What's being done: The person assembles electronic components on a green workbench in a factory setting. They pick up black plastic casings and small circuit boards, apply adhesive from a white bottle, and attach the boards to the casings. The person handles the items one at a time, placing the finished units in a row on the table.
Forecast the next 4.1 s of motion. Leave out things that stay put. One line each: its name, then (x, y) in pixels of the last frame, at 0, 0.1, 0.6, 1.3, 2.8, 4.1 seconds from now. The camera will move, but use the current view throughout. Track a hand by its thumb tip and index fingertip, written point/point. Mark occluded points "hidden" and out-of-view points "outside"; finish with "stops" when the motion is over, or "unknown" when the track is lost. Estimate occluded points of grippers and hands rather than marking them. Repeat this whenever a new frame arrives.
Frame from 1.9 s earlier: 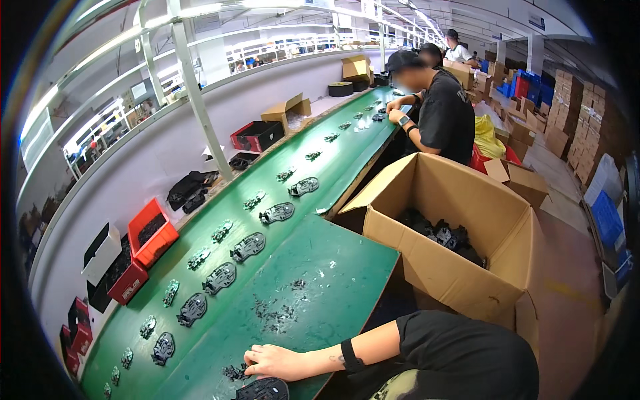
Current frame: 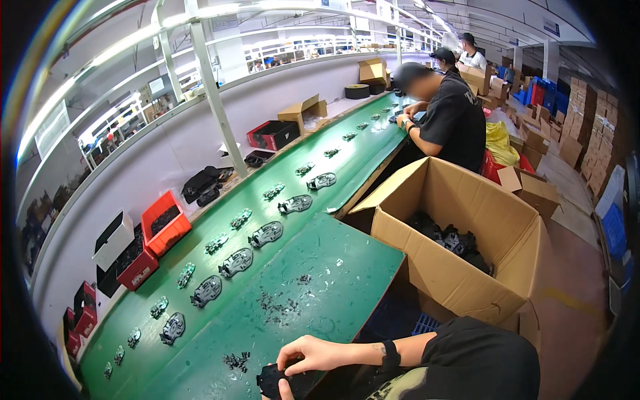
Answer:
black plastic mouse casing: (281, 382) (283, 381) (297, 383) (299, 378) (301, 363) (160, 348)
left hand: (281, 379)/(278, 372) (281, 380)/(278, 373) (292, 382)/(283, 373) (280, 374)/(263, 363) (285, 372)/(265, 368) (154, 356)/(147, 361)
right hand: (289, 372)/(281, 368) (287, 371)/(272, 361) (297, 376)/(290, 373) (298, 370)/(288, 362) (289, 354)/(285, 351) (456, 209)/(452, 199)

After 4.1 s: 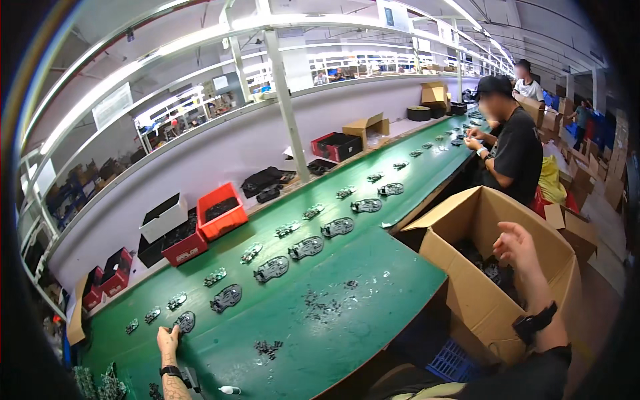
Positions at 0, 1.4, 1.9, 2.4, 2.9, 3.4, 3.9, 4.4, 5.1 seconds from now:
black plastic mouse casing: (184, 323) (200, 314) stops
left hand: (176, 328)/(167, 331) (170, 369)/(168, 365) (173, 374)/(170, 369) stops
right hand: (503, 234)/(500, 226) (486, 284)/(492, 278) (492, 290)/(499, 283) (491, 287)/(497, 280) (492, 287)/(498, 280) (492, 289)/(498, 282) (497, 291)/(502, 285) (496, 319)/(500, 314) (507, 314)/(507, 313)

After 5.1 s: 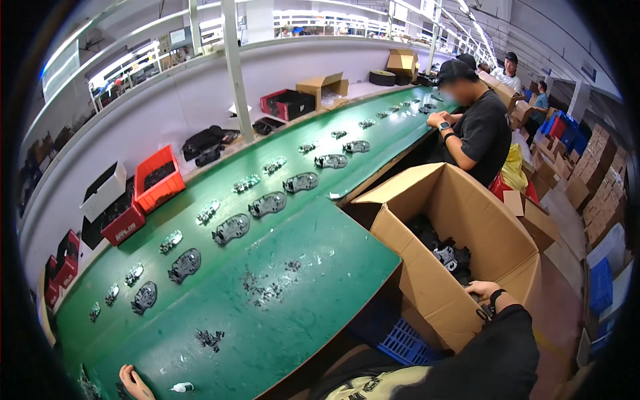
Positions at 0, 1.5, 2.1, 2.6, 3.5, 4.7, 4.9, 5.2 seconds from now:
black plastic mouse casing: hidden (270, 354) (308, 301) (308, 308) stops
black plastic mouse casing: hidden (259, 360) (253, 346) (260, 349) (277, 334) stops
black plastic mouse casing: hidden (263, 364) (261, 356) (271, 363) (255, 347) (257, 356) stops
black plastic mouse casing: hidden (266, 369) (267, 364) (276, 370) outside (245, 365) (236, 358) (232, 371)
black plastic mouse casing: hidden (270, 374) (271, 370) (279, 376) (280, 395) (226, 399) (222, 391) (200, 391)
left hand: (133, 370)/(130, 365) (286, 379)/(241, 359) (274, 379)/(250, 354) (290, 384)/(255, 362) outside/(266, 393) outside outside/(209, 389) (222, 392)/(197, 380)
right hand: (462, 294)/(461, 292) (273, 376)/(264, 352) (315, 306)/(313, 283) (282, 350)/(276, 342) (290, 352)/(275, 348) (259, 365)/(242, 343) (268, 384)/(245, 347) (271, 399)/(250, 370)

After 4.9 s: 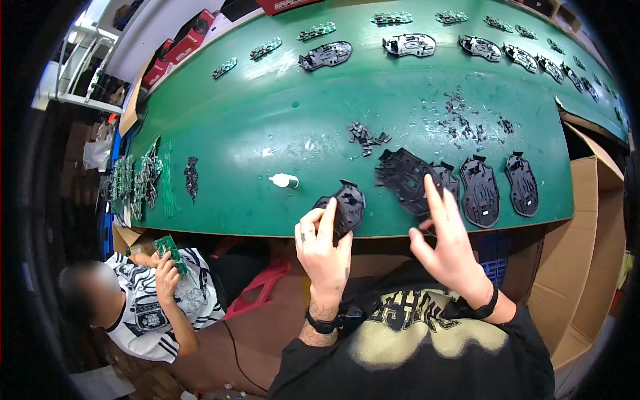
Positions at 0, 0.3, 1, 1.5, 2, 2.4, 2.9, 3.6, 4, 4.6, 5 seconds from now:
black plastic mouse casing: (408, 182) (387, 195) (377, 203) stops
black plastic mouse casing: (342, 209) (316, 196) (322, 203) stops
left hand: (344, 230)/(332, 201) (343, 211)/(324, 182) (371, 230)/(376, 214) (346, 222)/(341, 202) (436, 240)/(452, 229) (511, 238)/(532, 215) (498, 236)/(519, 214) (498, 235)/(518, 218) stops
right hand: (415, 235)/(432, 176) (399, 255)/(409, 206) (463, 132)/(462, 123) (474, 127)/(476, 122) (531, 154)/(526, 143) (540, 198)/(539, 190) (528, 204)/(527, 197) (529, 204)/(528, 195) (525, 207)/(524, 200) stops

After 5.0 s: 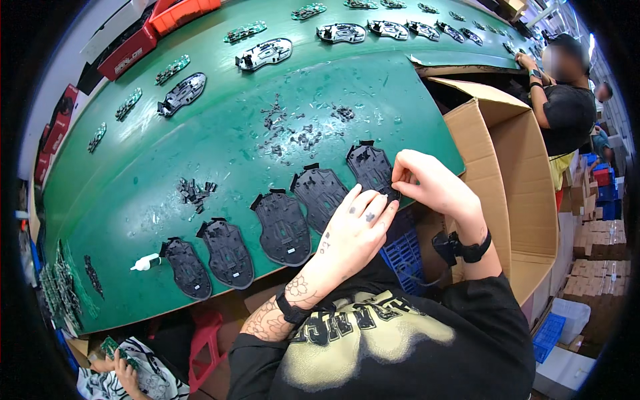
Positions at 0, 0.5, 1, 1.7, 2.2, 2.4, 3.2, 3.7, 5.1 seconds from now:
left hand: (380, 228)/(397, 204) (381, 228)/(395, 204) (382, 229)/(395, 205) (357, 261)/(371, 241) (344, 241)/(354, 221) (343, 241)/(353, 221) (346, 240)/(353, 221) (344, 243)/(351, 225) (294, 265)/(300, 250)
right hand: (396, 187)/(401, 179) (343, 117)/(341, 108) (360, 104)/(359, 101) (376, 190)/(369, 183) (361, 203)/(359, 199) (361, 205)/(360, 201) (357, 205)/(363, 198) (356, 119)/(353, 115) (314, 228)/(308, 223)

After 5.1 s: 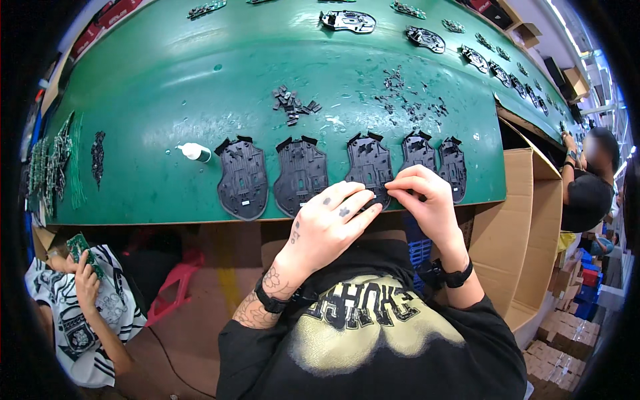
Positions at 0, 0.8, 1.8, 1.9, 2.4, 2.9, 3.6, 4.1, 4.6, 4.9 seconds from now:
black plastic mouse casing: (301, 176) (301, 176) (304, 169) (303, 170) (300, 170) (309, 172) (272, 159) stops
black plastic mouse casing: (242, 178) (242, 178) (242, 178) (242, 178) (242, 178) (242, 178) (255, 175) stops
left hand: (358, 221)/(377, 206) (356, 220)/(375, 205) (325, 217)/(325, 206) (326, 216)/(326, 206) (323, 215)/(325, 206) (329, 219)/(334, 209) (280, 216)/(277, 205) (290, 218)/(286, 207) (288, 216)/(285, 207) (285, 214)/(282, 204)
right hand: (392, 193)/(391, 186) (407, 154)/(402, 143) (339, 195)/(336, 188) (338, 195)/(336, 187) (333, 189)/(337, 183) (395, 120)/(397, 115) (301, 187)/(296, 178) (295, 191)/(290, 183) (293, 192)/(293, 185) (290, 187)/(290, 181)

